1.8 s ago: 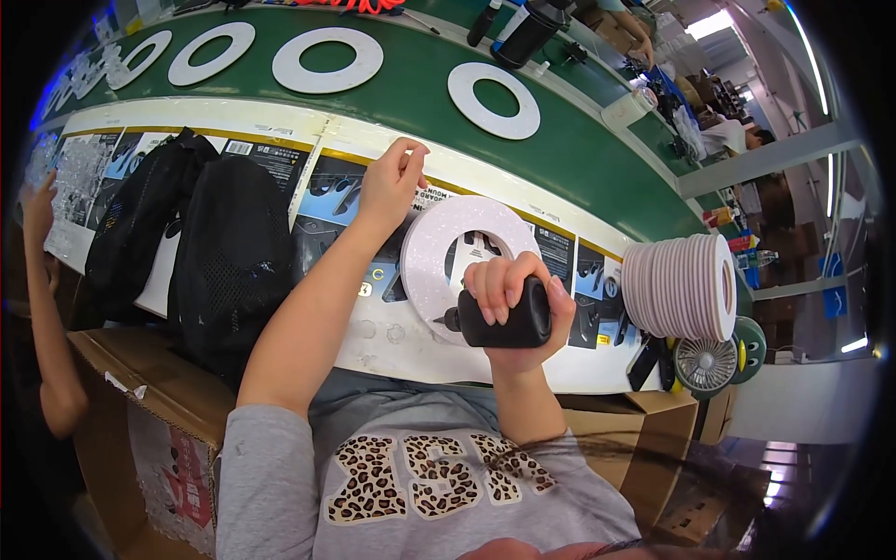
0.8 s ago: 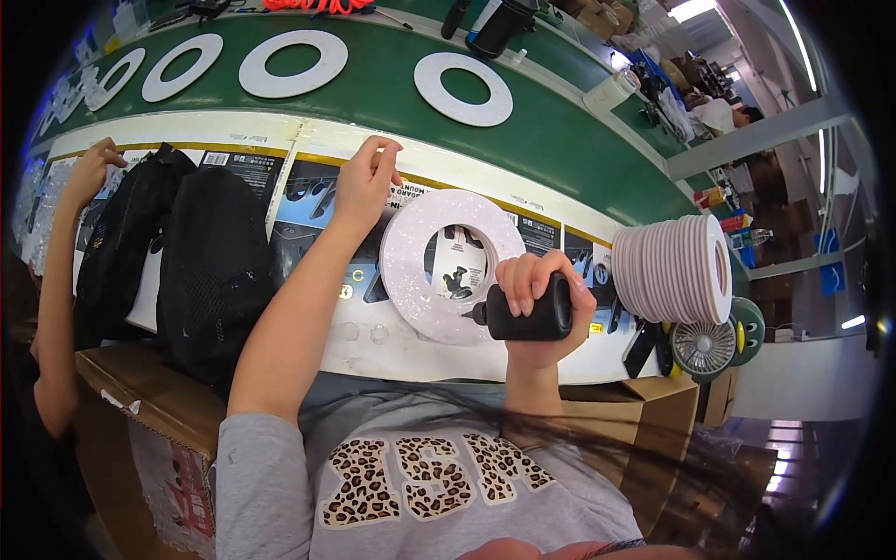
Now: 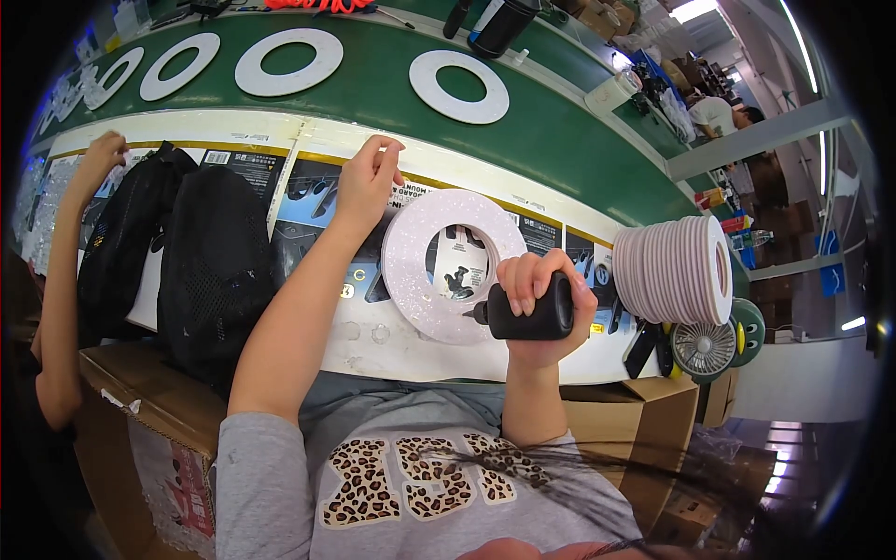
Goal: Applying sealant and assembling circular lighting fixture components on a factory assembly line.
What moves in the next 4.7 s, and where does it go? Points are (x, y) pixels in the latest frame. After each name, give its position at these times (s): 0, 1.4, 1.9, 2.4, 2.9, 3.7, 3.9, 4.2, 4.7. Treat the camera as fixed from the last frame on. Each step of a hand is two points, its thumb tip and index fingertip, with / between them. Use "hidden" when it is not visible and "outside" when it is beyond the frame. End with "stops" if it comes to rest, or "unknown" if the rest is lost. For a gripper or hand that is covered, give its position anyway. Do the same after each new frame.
black squeeze bottle with nozzle: (525, 309) (518, 340) (531, 325) (540, 312) (548, 302) (599, 307) (605, 308) (607, 303) (569, 280)
flat white ring: (454, 266) (454, 266) (454, 266) (454, 266) (454, 266) (488, 206) (564, 145) (575, 159) (575, 159)
left hand: (397, 148)/(401, 152) (398, 147)/(402, 152) (397, 148)/(401, 153) (397, 148)/(402, 152) (410, 155)/(415, 157) (478, 270)/(524, 235) (544, 192)/(595, 165) (511, 207)/(546, 174) (376, 146)/(381, 135)
right hand: (580, 275)/(546, 294) (576, 309)/(539, 333) unknown

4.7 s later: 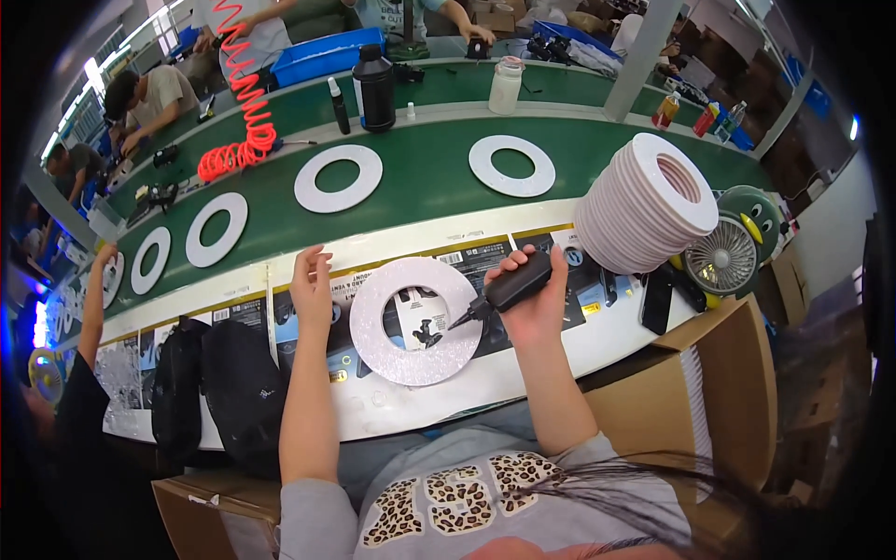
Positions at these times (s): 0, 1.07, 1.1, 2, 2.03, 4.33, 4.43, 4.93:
black squeeze bottle with nozzle: (514, 284) (475, 321) (474, 322) (472, 322) (472, 322) (461, 354) stops
left hand: (322, 259)/(323, 248) (340, 257)/(341, 248) stops
right hand: (560, 246)/(532, 251) (514, 278)/(483, 293) (515, 277)/(484, 293) (508, 276)/(483, 297) (508, 276)/(483, 297) (487, 310)/(469, 335) stops

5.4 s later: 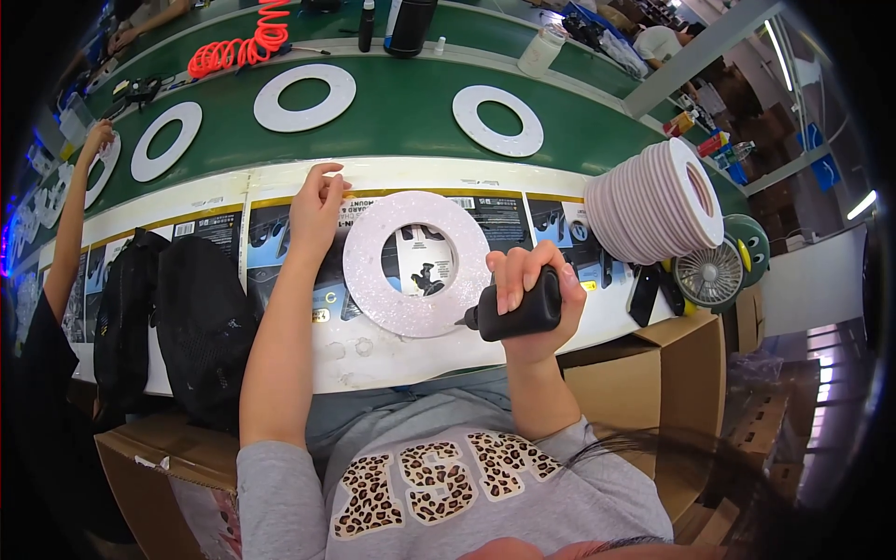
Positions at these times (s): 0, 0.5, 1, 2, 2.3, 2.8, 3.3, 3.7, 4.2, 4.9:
black squeeze bottle with nozzle: (517, 307) (511, 305) (511, 304) (428, 265) (427, 266) (429, 264) (421, 256) (409, 250) (410, 249) (386, 274)
left hand: (338, 178)/(340, 170) (338, 179)/(341, 170) (338, 177)/(341, 169) (426, 191)/(459, 215) (416, 190)/(447, 220) (411, 189)/(439, 220) (405, 179)/(438, 207) (389, 172)/(421, 200) unknown
right hand: (569, 267)/(534, 286) (555, 266)/(525, 284) (553, 264)/(524, 283) (458, 212)/(411, 225) (444, 216)/(400, 207) (448, 213)/(398, 200) (442, 198)/(402, 222) (427, 195)/(389, 215) (426, 191)/(389, 211) (399, 218)/(359, 242)

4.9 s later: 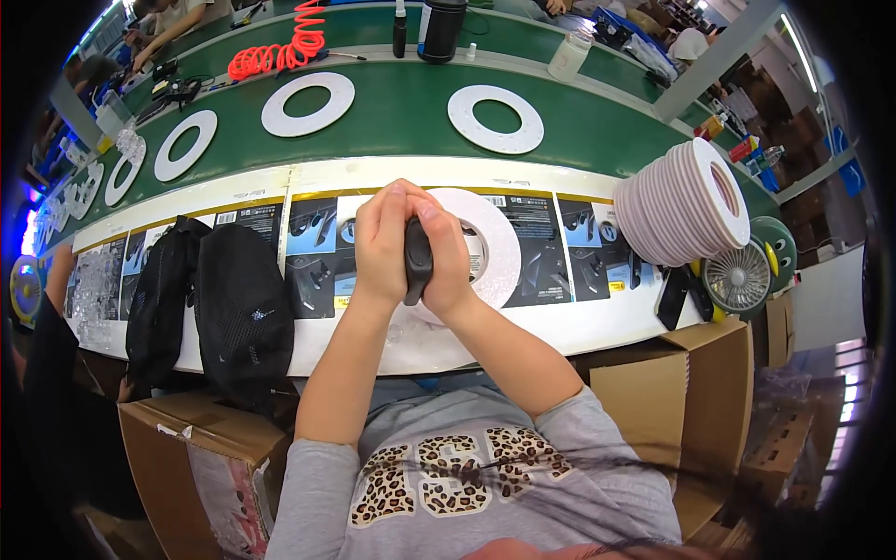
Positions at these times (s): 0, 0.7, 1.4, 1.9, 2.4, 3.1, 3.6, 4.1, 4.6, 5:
black squeeze bottle with nozzle: (417, 259) (422, 261) (433, 273) (431, 266) (421, 204) (420, 202) (406, 195) (388, 190) stops
left hand: (399, 186)/(429, 209) (404, 183)/(436, 208) (413, 198)/(442, 226) (415, 187)/(448, 213) (410, 131)/(438, 158) (409, 136)/(435, 159) (393, 125)/(423, 144) (373, 126)/(402, 146) (377, 125)/(403, 148) (378, 120)/(403, 141)
right hand: (430, 205)/(393, 229) (432, 202)/(394, 223) (441, 224)/(399, 241) (443, 208)/(405, 223) (433, 147)/(398, 165) (433, 150)/(402, 167) (420, 136)/(387, 145) (395, 136)/(366, 162) stops

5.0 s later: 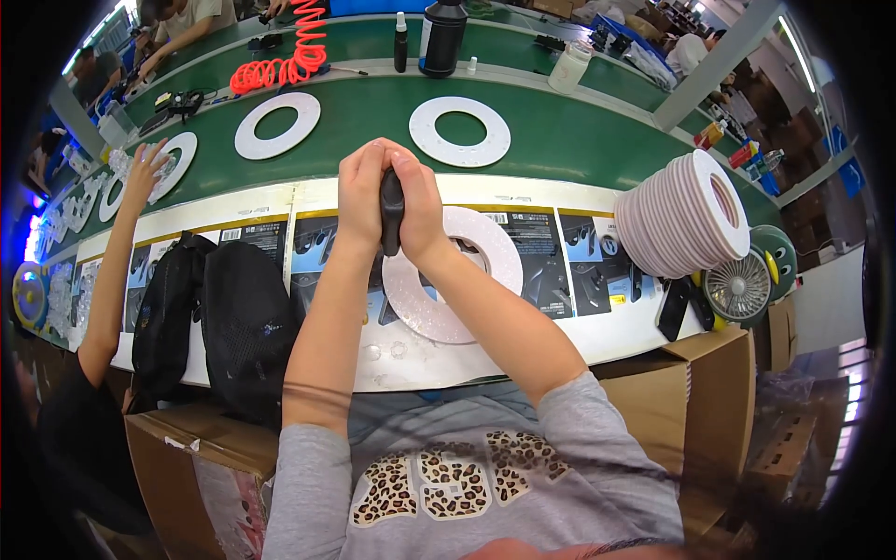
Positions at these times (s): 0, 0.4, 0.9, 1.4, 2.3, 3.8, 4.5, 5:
black squeeze bottle with nozzle: (392, 209) (427, 186) (432, 188) (432, 185) (408, 180) (611, 147) (579, 142) (542, 157)
flat white ring: (452, 274) (452, 274) (452, 274) (452, 274) (452, 274) (446, 252) (565, 139) (565, 139)
left hand: (381, 142)/(406, 163) (420, 120)/(442, 142) unknown
right hand: (402, 155)/(373, 179) (442, 132)/(409, 152) (446, 141)/(415, 156) (446, 134)/(415, 143) (420, 132)/(389, 141) (656, 140)/(638, 138) (626, 130)/(610, 128) (567, 144)/(555, 138)

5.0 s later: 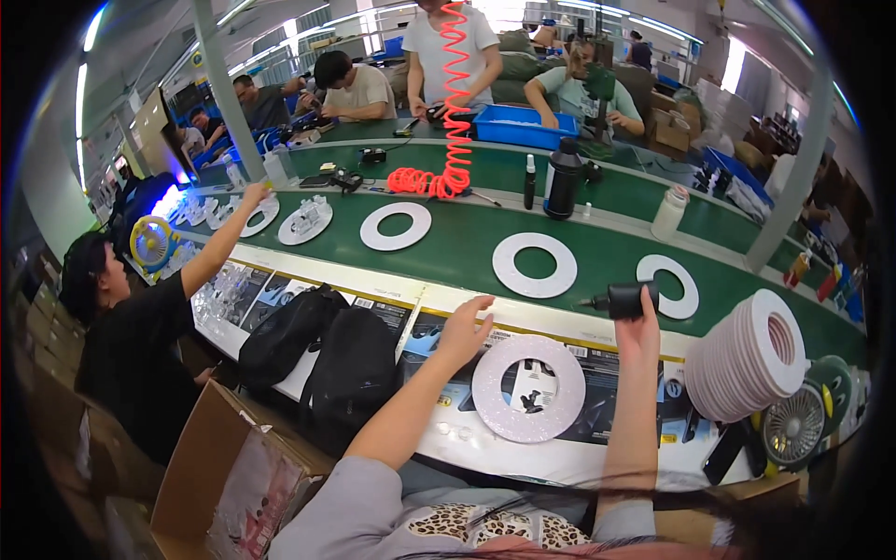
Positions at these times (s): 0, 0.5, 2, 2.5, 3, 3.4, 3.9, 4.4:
black squeeze bottle with nozzle: (626, 301) (622, 344) (598, 355) (595, 356) (596, 356) (614, 351) stops
right hand: (647, 290)/(640, 285) (647, 329)/(628, 333) (598, 346)/(597, 339) (596, 346)/(594, 339) (597, 346)/(595, 338) (613, 339)/(615, 333) stops

